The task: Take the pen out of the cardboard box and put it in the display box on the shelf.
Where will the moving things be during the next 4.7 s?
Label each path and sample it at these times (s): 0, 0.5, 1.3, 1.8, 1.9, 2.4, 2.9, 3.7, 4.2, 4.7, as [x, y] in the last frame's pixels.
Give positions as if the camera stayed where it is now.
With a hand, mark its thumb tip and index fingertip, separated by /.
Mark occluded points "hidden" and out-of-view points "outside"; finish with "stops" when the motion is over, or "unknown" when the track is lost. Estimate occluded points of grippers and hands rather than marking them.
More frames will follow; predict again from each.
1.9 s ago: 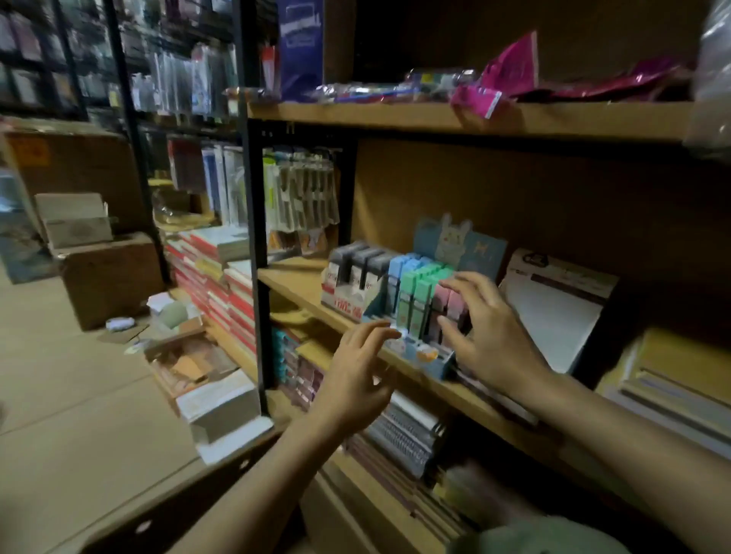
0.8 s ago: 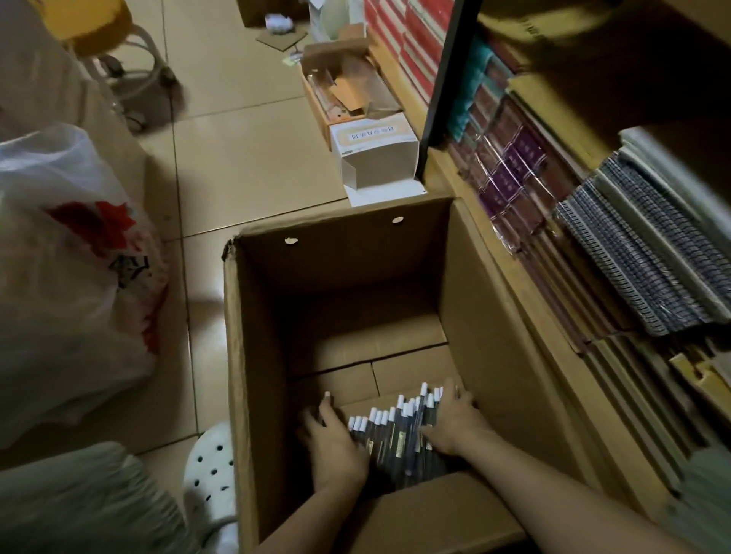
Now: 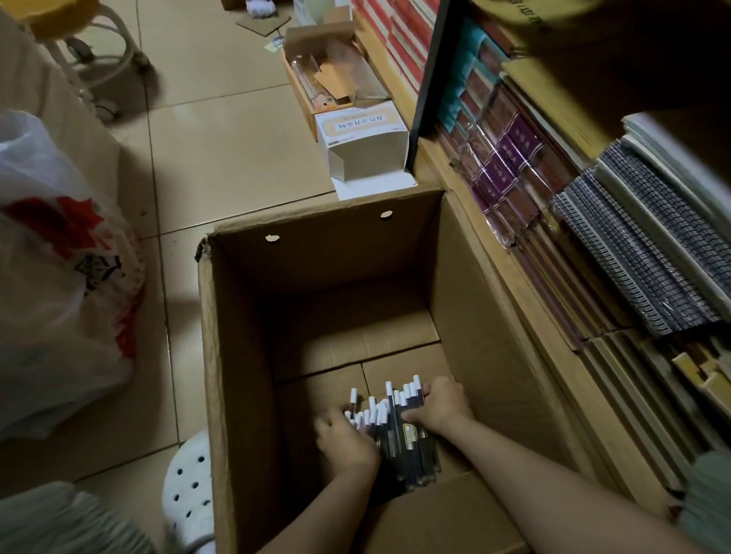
bunch of white-capped pens: [392, 432] [395, 423] [417, 349] outside outside hidden hidden hidden hidden hidden
left hand: [358, 425]/[344, 409] [359, 393]/[356, 384] [370, 288]/[375, 271] outside outside unknown
right hand: [402, 415]/[416, 404] [419, 386]/[431, 384] [452, 316]/[437, 304] outside/[675, 288] outside/[702, 248] unknown

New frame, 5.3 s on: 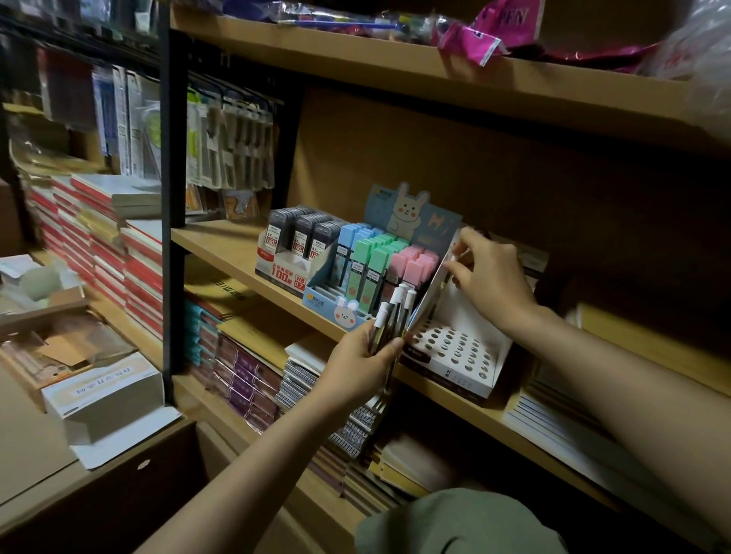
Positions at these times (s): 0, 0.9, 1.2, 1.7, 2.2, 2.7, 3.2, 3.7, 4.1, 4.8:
bunch of white-capped pens: [388, 331] [365, 343] [369, 336] [370, 336] [365, 335] [367, 334] [372, 340] [371, 339] [373, 337] [377, 330]
white-capped pen: hidden [432, 296] [448, 282] [446, 283] [439, 294] hidden hidden hidden hidden hidden
white-capped pen: hidden hidden hidden hidden hidden [409, 322] [446, 284] [441, 288] [445, 282] [438, 295]
left hand: [399, 339]/[397, 345] [394, 328]/[402, 333] [389, 332]/[400, 339] [399, 339]/[402, 343] [395, 337]/[392, 338] [410, 343]/[404, 339] [392, 334]/[403, 324] [386, 334]/[404, 340] [386, 334]/[401, 336] [395, 329]/[406, 330]
right hand: [443, 261]/[453, 257] [436, 275]/[447, 244] [454, 264]/[466, 238] [453, 264]/[462, 239] [439, 282]/[453, 253] [410, 307]/[416, 276] [452, 270]/[449, 241] [447, 271]/[444, 243] [450, 256]/[457, 234] [451, 265]/[457, 245]

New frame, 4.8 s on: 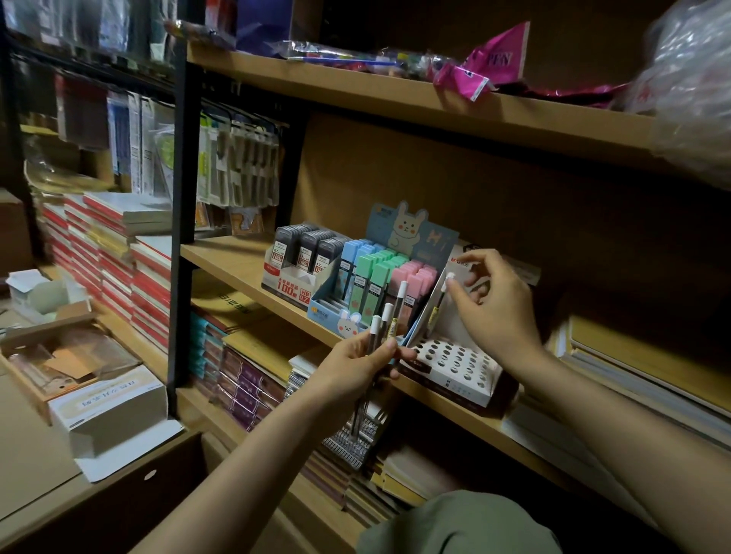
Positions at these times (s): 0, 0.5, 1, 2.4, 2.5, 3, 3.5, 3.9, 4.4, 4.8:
bunch of white-capped pens: [379, 340] [355, 342] [370, 350] [371, 338] [370, 337] [393, 334] hidden hidden hidden hidden
white-capped pen: hidden [440, 293] [452, 299] [433, 307] [432, 308] hidden hidden hidden hidden hidden
white-capped pen: hidden hidden hidden hidden hidden [401, 317] [406, 317] [445, 303] [437, 304] [429, 315]
white-capped pen: hidden hidden hidden hidden hidden hidden [382, 355] [371, 342] [401, 345] [406, 348]
left hand: [397, 339]/[406, 341] [376, 326]/[390, 316] [395, 357]/[401, 337] [386, 345]/[401, 332] [385, 344]/[399, 331] [406, 350]/[422, 337] [402, 340]/[418, 340] [376, 338]/[392, 349] [396, 352]/[414, 349] [401, 363]/[417, 349]
right hand: [448, 279]/[454, 260] [442, 279]/[456, 244] [456, 287]/[472, 262] [437, 277]/[445, 276] [438, 276]/[444, 281] [421, 287]/[425, 268] [410, 299]/[419, 272] [449, 283]/[465, 264] [438, 286]/[455, 275] [432, 292]/[441, 284]

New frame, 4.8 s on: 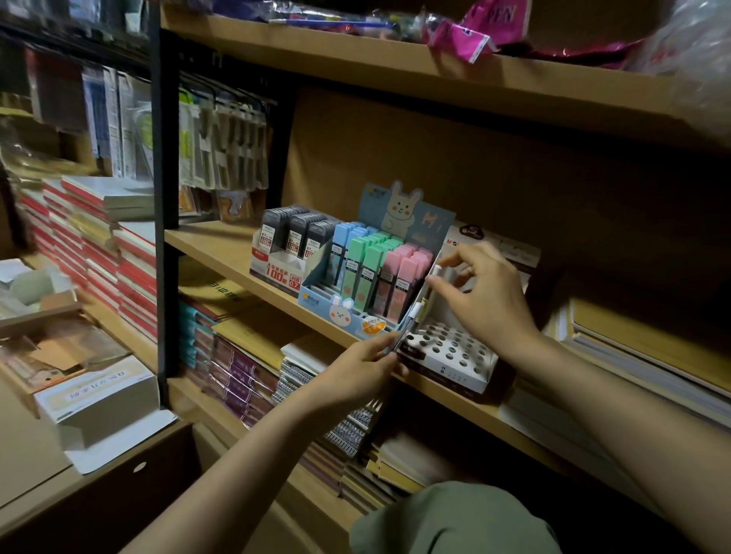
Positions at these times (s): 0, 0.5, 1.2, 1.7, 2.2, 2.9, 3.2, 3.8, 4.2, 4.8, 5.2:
white-capped pen: [401, 335] [404, 320] [439, 288] [425, 295] [420, 305] [419, 315] hidden hidden hidden hidden hidden
small bunch of white-capped pens: hidden hidden hidden hidden hidden hidden hidden outside outside outside [214, 473]
left hand: [396, 351]/[412, 336] [404, 342]/[409, 324] [421, 399]/[426, 339] [417, 395]/[427, 339] [414, 399]/[427, 338] [321, 460]/[322, 454] outside outside outside outside [193, 477]/[202, 471]
right hand: [428, 276]/[437, 267] [414, 298]/[426, 281] [450, 263]/[458, 245] [428, 271]/[437, 258] [426, 269]/[434, 270] [346, 399]/[344, 393] outside outside outside outside [226, 468]/[228, 455]

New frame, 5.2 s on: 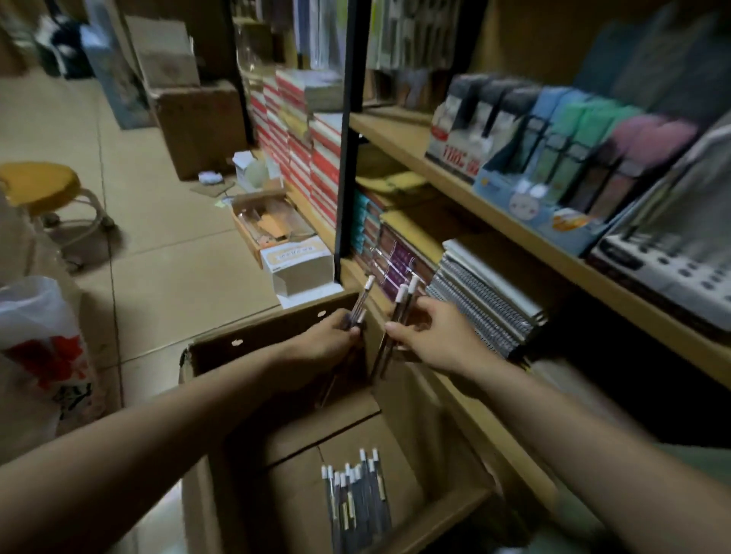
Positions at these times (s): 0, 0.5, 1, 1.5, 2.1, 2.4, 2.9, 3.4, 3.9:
small bunch of white-capped pens: [375, 329] [572, 254] [604, 208] [597, 217] [591, 217] [589, 216] [594, 214] [532, 238] [553, 238]
white-capped pen: hidden hidden outside [730, 169] [719, 171] [712, 180] [720, 177] [730, 172] [730, 172]
white-capped pen: hidden hidden hidden hidden hidden hidden [647, 203] outside outside
left hand: [358, 328]/[365, 326] [573, 281]/[574, 280] [625, 240]/[603, 245] [617, 246]/[617, 236] [611, 243]/[607, 241] [614, 241]/[605, 243] [645, 232]/[629, 242] [570, 216]/[584, 214] [580, 226]/[607, 218]
right hand: [386, 326]/[388, 317] [584, 252]/[585, 227] outside outside outside outside [722, 137]/outside outside outside

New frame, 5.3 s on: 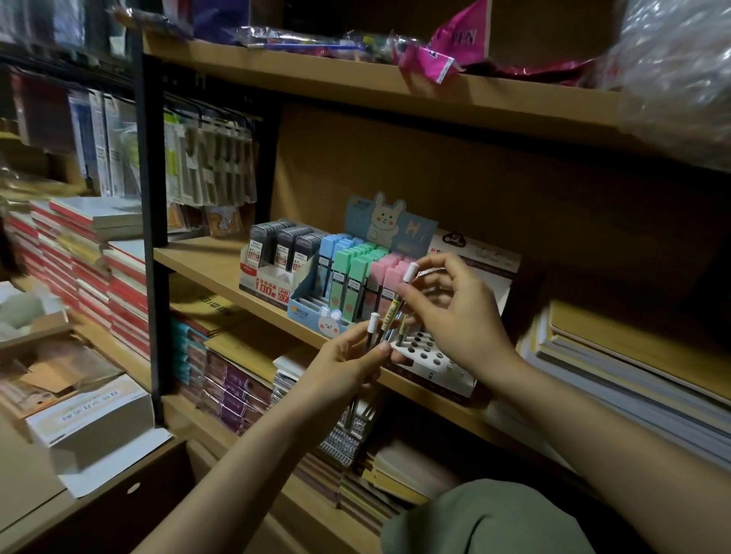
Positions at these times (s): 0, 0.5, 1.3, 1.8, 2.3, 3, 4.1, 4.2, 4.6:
white-capped pen: [393, 311] [453, 282] [437, 294] [431, 302] hidden hidden hidden hidden hidden
white-capped pen: [363, 363] [348, 350] [359, 333] [369, 338] [392, 331] [442, 297] [427, 307] stops
left hand: [389, 345]/[399, 323] [359, 323]/[377, 327] [364, 336]/[381, 334] [372, 355]/[376, 343] [392, 354]/[394, 344] [422, 409]/[426, 351] [413, 400]/[425, 353] [413, 398]/[426, 351] [409, 411]/[419, 350]
right hand: [401, 286]/[411, 270] [459, 259]/[465, 233] [445, 273]/[450, 257] [436, 283]/[443, 272] [407, 317]/[416, 279] [449, 277]/[465, 254] [433, 293]/[442, 277] [435, 288]/[441, 276] [444, 296]/[452, 265]

